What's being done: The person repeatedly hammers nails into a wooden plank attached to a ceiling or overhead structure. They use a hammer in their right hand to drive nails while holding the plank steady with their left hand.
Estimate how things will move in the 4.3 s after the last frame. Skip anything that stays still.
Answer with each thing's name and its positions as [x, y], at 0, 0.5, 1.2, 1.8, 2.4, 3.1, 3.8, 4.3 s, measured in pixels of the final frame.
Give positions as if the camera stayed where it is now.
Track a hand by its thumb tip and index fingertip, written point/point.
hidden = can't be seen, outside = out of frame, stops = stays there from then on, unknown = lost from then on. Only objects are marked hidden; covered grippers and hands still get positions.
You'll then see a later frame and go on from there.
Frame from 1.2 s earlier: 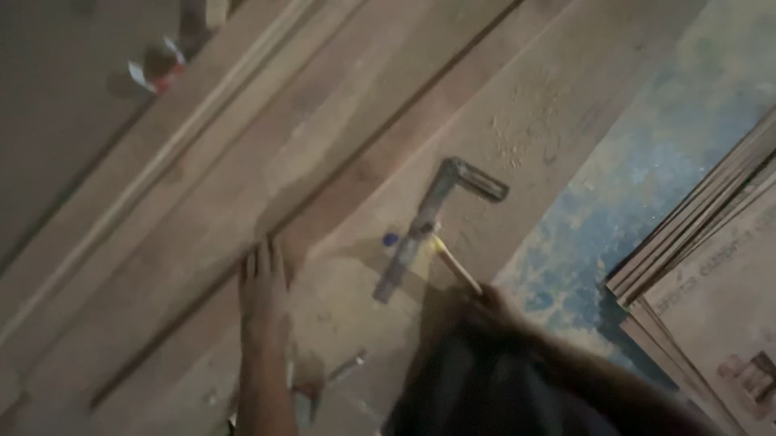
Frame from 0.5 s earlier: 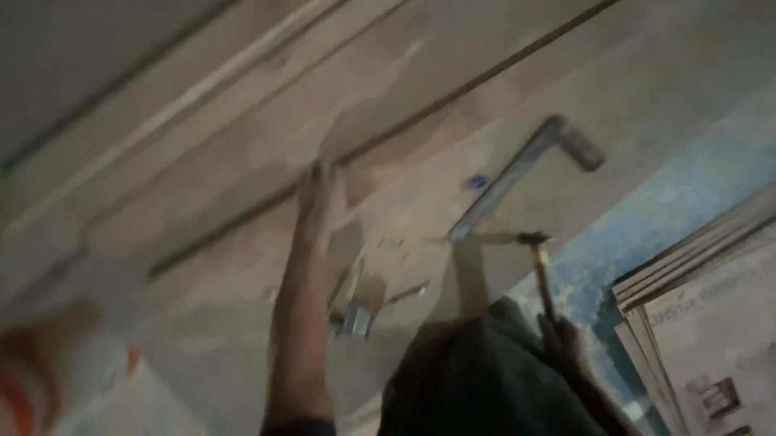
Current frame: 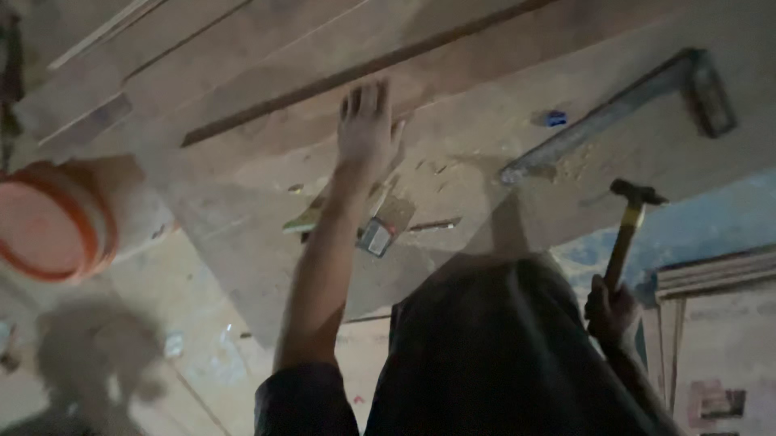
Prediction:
hammer with wooden handle and yellow band: [627, 233] [558, 164] [529, 148] [581, 150] [672, 171] [763, 105] [563, 108] [587, 113]
left hand: [402, 129]/[386, 91] [410, 180]/[407, 174] [425, 133]/[423, 127] [484, 104]/[486, 85] [478, 126]/[466, 77] [456, 133]/[436, 78] [456, 118]/[440, 67] [410, 190]/[400, 181]
right hand: [596, 282]/[597, 300] [581, 212]/[592, 213] [548, 203]/[558, 205] [584, 217]/[587, 223] [599, 202]/[600, 207] [625, 191]/[627, 192] [587, 173]/[601, 174] [597, 170]/[606, 182]

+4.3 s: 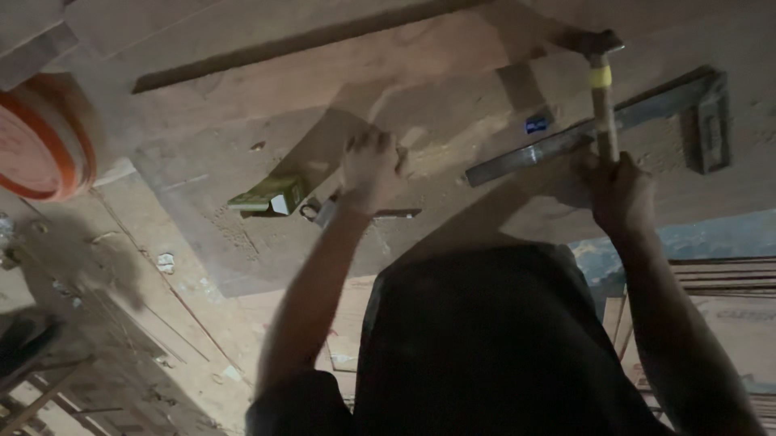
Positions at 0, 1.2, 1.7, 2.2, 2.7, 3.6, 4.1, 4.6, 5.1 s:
hammer with wooden handle and yellow band: [603, 94] [588, 120] [594, 118] [664, 172] outside [635, 186] [571, 71] [705, 83] [640, 92]
left hand: [400, 151]/[390, 140] [471, 42]/[474, 29] [493, 46]/[490, 36] [496, 42]/[491, 21] [445, 102]/[417, 32] [435, 104]/[396, 32] [438, 107]/[405, 37] [443, 99]/[408, 31] [445, 86]/[421, 14]
right hand: [596, 160]/[603, 174] [584, 183]/[596, 194] [573, 178]/[582, 179] [588, 191]/[603, 187] [610, 203]/[617, 176] [584, 179]/[593, 166] [610, 149]/[619, 140] [621, 147]/[627, 142] [637, 162]/[649, 180]

